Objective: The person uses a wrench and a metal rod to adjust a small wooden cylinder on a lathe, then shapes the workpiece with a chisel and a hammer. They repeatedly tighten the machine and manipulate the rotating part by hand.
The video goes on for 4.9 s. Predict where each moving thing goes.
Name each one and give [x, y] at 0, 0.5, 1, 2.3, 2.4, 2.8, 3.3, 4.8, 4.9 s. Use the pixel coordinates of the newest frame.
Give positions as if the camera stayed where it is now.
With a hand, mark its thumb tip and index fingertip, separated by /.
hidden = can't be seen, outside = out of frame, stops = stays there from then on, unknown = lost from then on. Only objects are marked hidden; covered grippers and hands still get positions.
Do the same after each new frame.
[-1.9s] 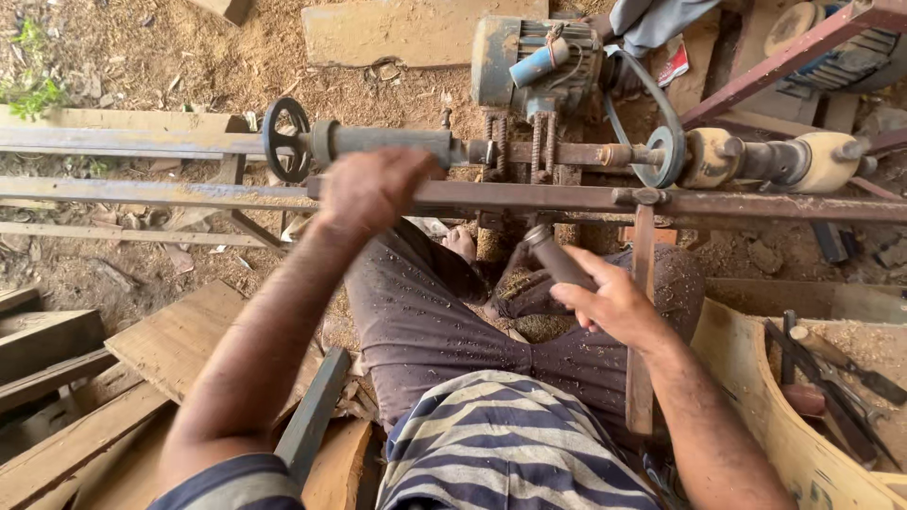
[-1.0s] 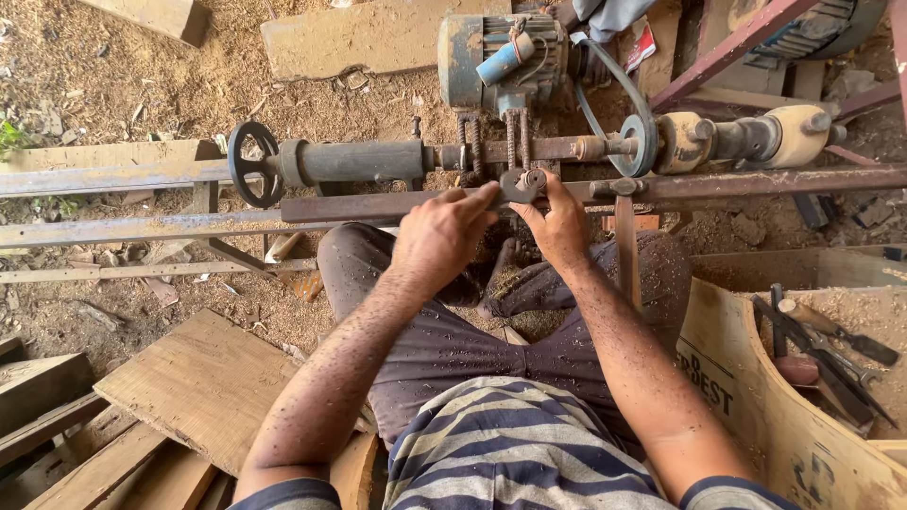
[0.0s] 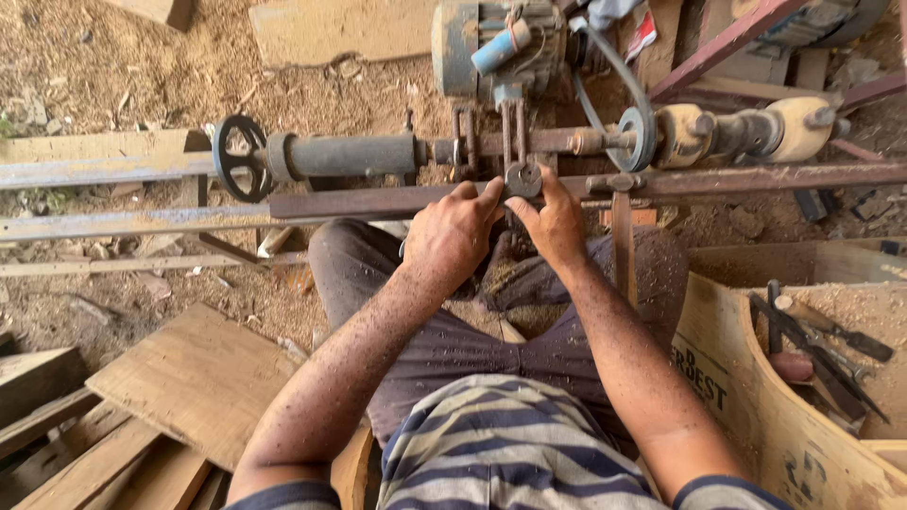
dark wooden cylinder with metal rings: [524, 180] [529, 176] [531, 176] [522, 173] [530, 176] [529, 175] [525, 167] [548, 288] [548, 293]
open-ended steel wrench: [506, 190] [510, 188] [512, 188] [504, 182] [509, 186] [510, 183] [504, 173] [483, 236] [493, 242]
wooden-handled ball-peen hammer: [624, 269] [633, 278] [666, 205] [624, 244] [636, 239] [636, 246] [641, 292] [618, 292] [618, 292]
left hand: [500, 213]/[495, 178] [508, 216]/[502, 183] [505, 208]/[499, 186] [500, 206]/[492, 199] [498, 201]/[493, 196] [500, 199]/[496, 188] [492, 188]/[496, 172] [501, 239]/[525, 224] [511, 244]/[540, 239]
right hand: [508, 201]/[526, 168] [607, 255]/[638, 238] [661, 225]/[667, 210] [615, 241]/[626, 234] [633, 245]/[639, 245] [629, 247]/[641, 248] [607, 254]/[609, 255] [539, 310]/[526, 290] [543, 313]/[519, 296]

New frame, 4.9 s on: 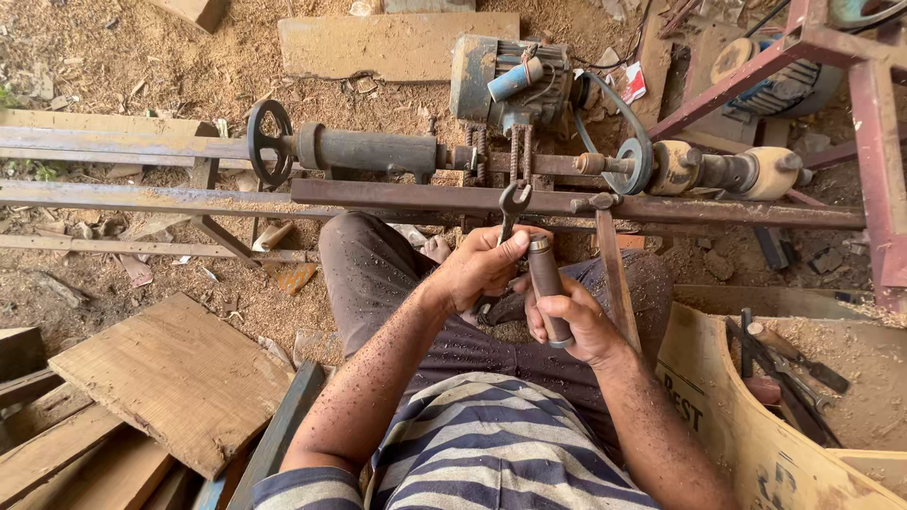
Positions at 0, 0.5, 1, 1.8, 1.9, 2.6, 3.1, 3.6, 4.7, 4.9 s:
dark wooden cylinder with metal rings: [548, 288] [534, 249] [542, 195] [543, 203] [543, 202] [541, 198] [539, 198] [547, 193] [559, 204] [550, 192]
open-ended steel wrench: [505, 234] [488, 200] [512, 205] [523, 203] [524, 203] [525, 199] [523, 199] [525, 199] [536, 203] [528, 196]
wooden-handled ball-peen hammer: [616, 280] [616, 280] [616, 280] [616, 280] [616, 280] [616, 280] [616, 280] [637, 283] [730, 190] [737, 187]
left hand: [522, 235]/[546, 236] [488, 217]/[490, 207] [504, 221]/[500, 196] [519, 217]/[518, 199] [520, 217]/[518, 198] [522, 216]/[516, 199] [520, 215]/[514, 197] [522, 212]/[512, 203] [529, 218]/[520, 210] [522, 206]/[517, 196]
right hand: [544, 302]/[520, 291] [526, 261]/[527, 236] [528, 213]/[535, 191] [531, 220]/[534, 191] [529, 221]/[533, 191] [527, 218]/[533, 192] [527, 219]/[531, 187] [601, 275]/[592, 274] [651, 254]/[677, 214] [650, 256]/[676, 216]

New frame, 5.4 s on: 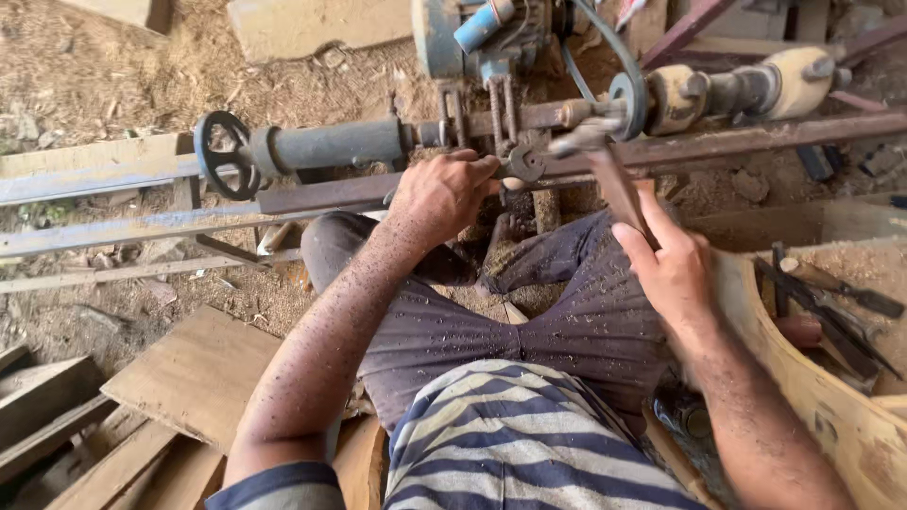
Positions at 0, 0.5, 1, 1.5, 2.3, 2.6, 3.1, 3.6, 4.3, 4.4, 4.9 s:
dark wooden cylinder with metal rings: [529, 160] [528, 155] [527, 152] [513, 146] [516, 153] [517, 152] [523, 147] [522, 152] [527, 157] [520, 156] [525, 147]
open-ended steel wrench: [505, 166] [504, 161] [502, 161] [489, 154] [490, 161] [494, 161] [499, 157] [498, 160] [505, 164] [499, 164] [501, 157]
wooden-handled ball-peen hammer: [638, 227] [604, 297] [569, 184] [569, 184] [569, 184] [569, 184] [644, 197] [613, 178] [585, 201] [568, 165] [579, 177]
left hand: [500, 183]/[498, 162] [501, 178]/[497, 157] [495, 175]/[489, 162] [485, 168]/[483, 146] [485, 175]/[482, 160] [489, 175]/[479, 169] [491, 175]/[486, 162] [489, 178]/[489, 160] [489, 181]/[495, 161] [485, 184]/[489, 168] [496, 184]/[493, 164]
right hand: [622, 231]/[639, 186] [580, 282]/[582, 261] [555, 209]/[582, 169] [502, 183]/[514, 156] [499, 183]/[511, 163] [528, 194]/[547, 151] [667, 209]/[667, 186] [674, 208]/[713, 156] [608, 198]/[624, 138] [624, 180]/[653, 118] [612, 212]/[625, 163]

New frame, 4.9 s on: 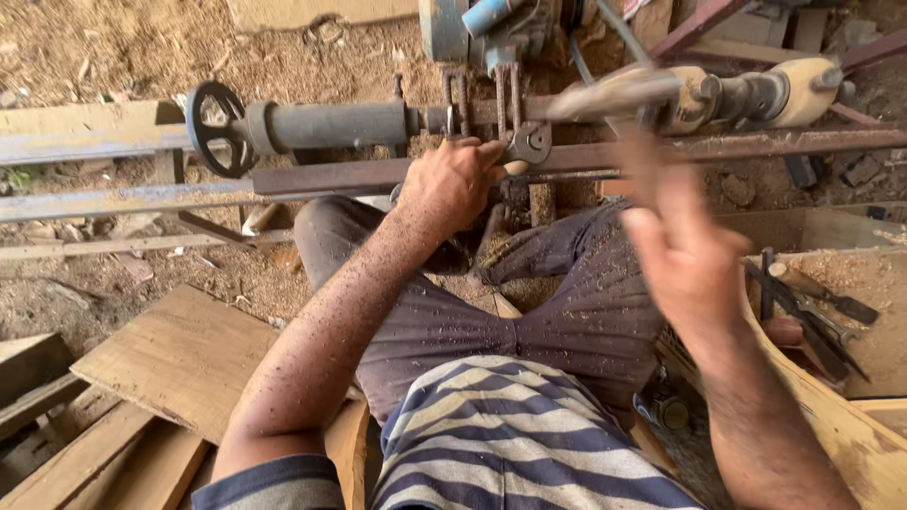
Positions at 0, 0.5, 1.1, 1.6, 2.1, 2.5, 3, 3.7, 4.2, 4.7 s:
dark wooden cylinder with metal rings: [533, 143] [526, 147] [526, 152] [548, 237] [540, 268] [542, 268] [523, 166] [521, 161] stops
open-ended steel wrench: [509, 152] [502, 154] [502, 163] [403, 134] [489, 210] [489, 216] [433, 169] [492, 174] stops
wooden-handled ball-peen hammer: [645, 177] [648, 227] [636, 302] [636, 302] [636, 302] [636, 302] [636, 302] [636, 302] [636, 302] [620, 277]
left hand: [503, 179]/[499, 158] [497, 171]/[490, 159] [499, 178]/[487, 173] [443, 145]/[441, 154] [516, 224]/[529, 208] [517, 227]/[531, 209] [436, 182]/[425, 155] [490, 190]/[490, 162] [496, 197]/[489, 168] [488, 196]/[481, 180]
right hand: [622, 212]/[637, 163] [625, 223]/[648, 174] [516, 192]/[537, 149] [535, 246]/[529, 217] [543, 275]/[518, 248] [562, 264]/[515, 266] [512, 187]/[514, 160] [513, 187]/[515, 151] [513, 187]/[515, 152] [593, 230]/[600, 223]

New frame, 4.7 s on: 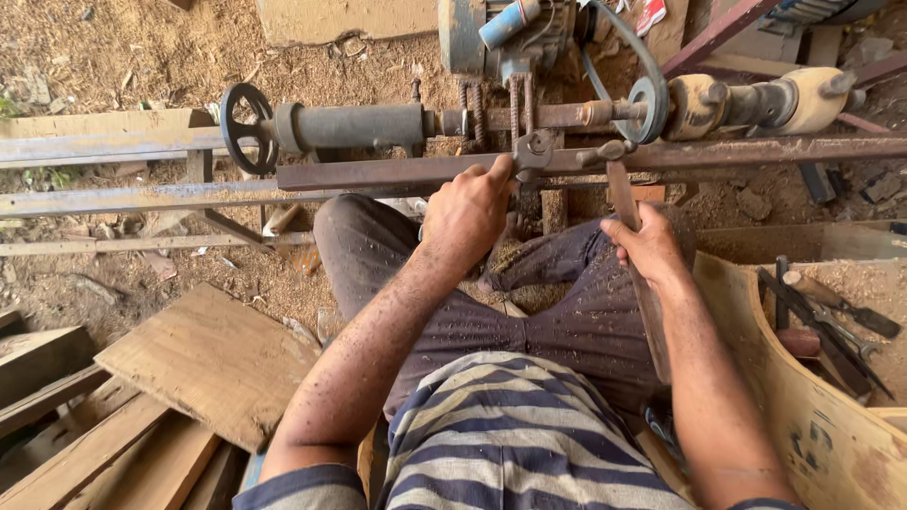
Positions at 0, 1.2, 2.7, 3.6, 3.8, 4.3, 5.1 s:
dark wooden cylinder with metal rings: [536, 149] [534, 150] [534, 153] [541, 163] [546, 165] [549, 158] [542, 151]
open-ended steel wrench: [514, 164] [513, 163] [514, 163] [518, 174] [522, 172] [506, 62] [517, 160]
wooden-handled ball-peen hammer: [635, 255] [691, 161] [638, 174] [611, 229] stops
left hand: [504, 185]/[498, 170] [496, 181]/[500, 168] [509, 183]/[505, 172] [513, 189]/[506, 175] [502, 199]/[501, 173] [507, 86]/[504, 53] [513, 175]/[513, 155]
right hand: [606, 225]/[614, 219] [684, 175]/[715, 130] [621, 218]/[631, 168] [511, 192]/[551, 147] [526, 180]/[544, 155] [529, 177]/[537, 155] [521, 174]/[533, 147]

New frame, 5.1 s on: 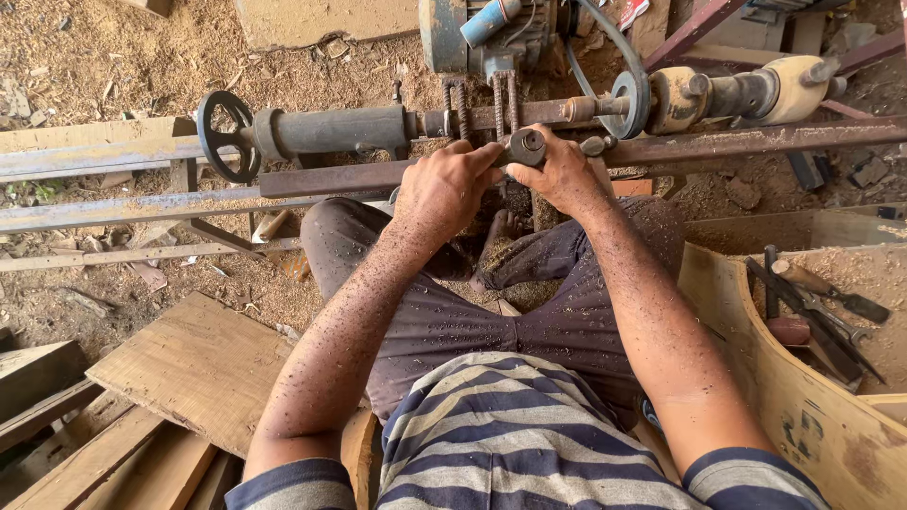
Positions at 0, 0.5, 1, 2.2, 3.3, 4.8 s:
dark wooden cylinder with metal rings: [529, 146] [529, 149] [533, 147] [533, 148] [532, 148] [525, 183]
open-ended steel wrench: [503, 156] [506, 157] [510, 156] [508, 157] [507, 154] [478, 161]
wooden-handled ball-peen hammer: [602, 173] [602, 173] [635, 232] [640, 182] [626, 160] [627, 241]
left hand: [500, 171]/[499, 151] [501, 177]/[494, 158] [506, 170]/[507, 147] [501, 173]/[500, 163] [504, 176]/[507, 155] [472, 171]/[467, 161]
right hand: [508, 170]/[520, 142] [509, 173]/[519, 142] [614, 223]/[622, 199] [639, 195]/[653, 149] [630, 184]/[638, 133] [515, 205]/[524, 187]

